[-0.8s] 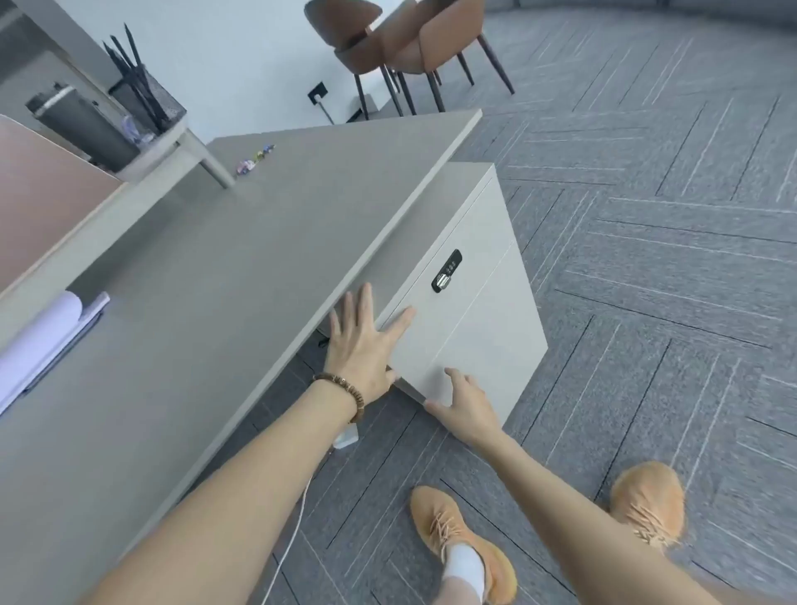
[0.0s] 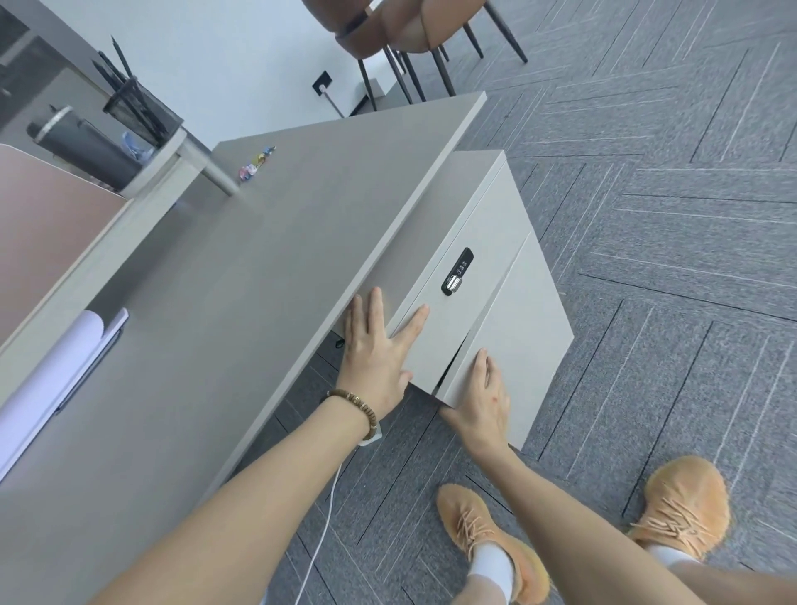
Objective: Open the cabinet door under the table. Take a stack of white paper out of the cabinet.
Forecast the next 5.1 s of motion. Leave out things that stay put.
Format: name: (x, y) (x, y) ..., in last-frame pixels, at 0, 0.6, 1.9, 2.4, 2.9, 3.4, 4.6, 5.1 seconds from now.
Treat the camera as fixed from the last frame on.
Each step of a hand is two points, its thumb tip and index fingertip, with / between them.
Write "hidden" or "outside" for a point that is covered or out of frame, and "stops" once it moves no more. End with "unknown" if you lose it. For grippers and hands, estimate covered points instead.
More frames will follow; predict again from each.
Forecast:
grey cabinet door: (514, 343) (568, 334) (637, 300) (658, 292) stops
stack of white paper: hidden (485, 367) (485, 367) (485, 367) (485, 367) (483, 365) (521, 382) (577, 382)
left hand: (409, 370)/(421, 302) (423, 384)/(423, 310) (453, 382)/(440, 358) (522, 406)/(510, 392) (522, 391)/(498, 391) (515, 391)/(502, 407) (532, 401)/(533, 406) (568, 402)/(560, 404)
right hand: (439, 410)/(485, 352) (571, 438)/(575, 391) (709, 324)/(772, 261) (583, 368)/(591, 349) (535, 361)/(541, 348) (521, 350)/(524, 334) (561, 367)/(567, 368) (627, 360)/(636, 368)

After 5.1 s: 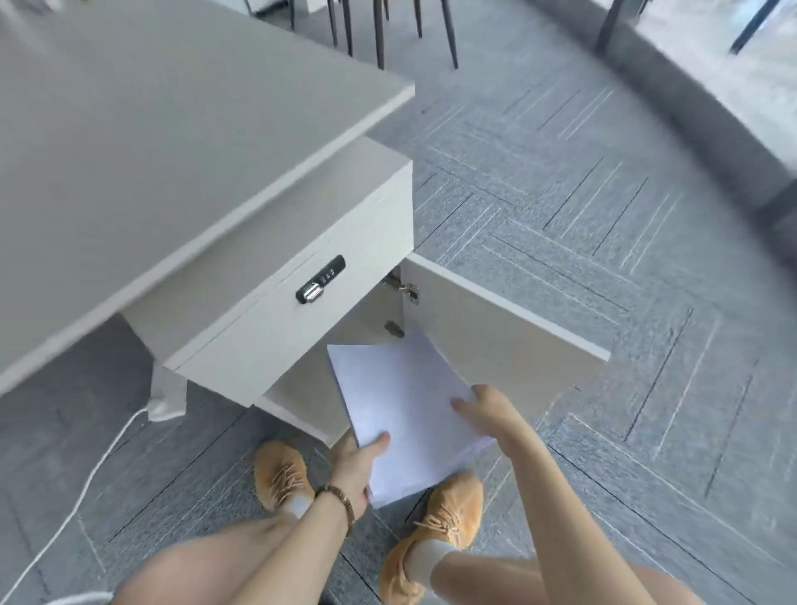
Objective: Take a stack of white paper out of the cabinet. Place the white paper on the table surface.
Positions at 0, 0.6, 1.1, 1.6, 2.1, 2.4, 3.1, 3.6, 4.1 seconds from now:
stack of white paper: (407, 414) (514, 515) outside outside outside outside outside (12, 118) (106, 62)
left hand: (394, 434)/(385, 431) outside/(445, 546) unknown
right hand: (455, 403)/(460, 411) (632, 481)/(600, 473) unknown

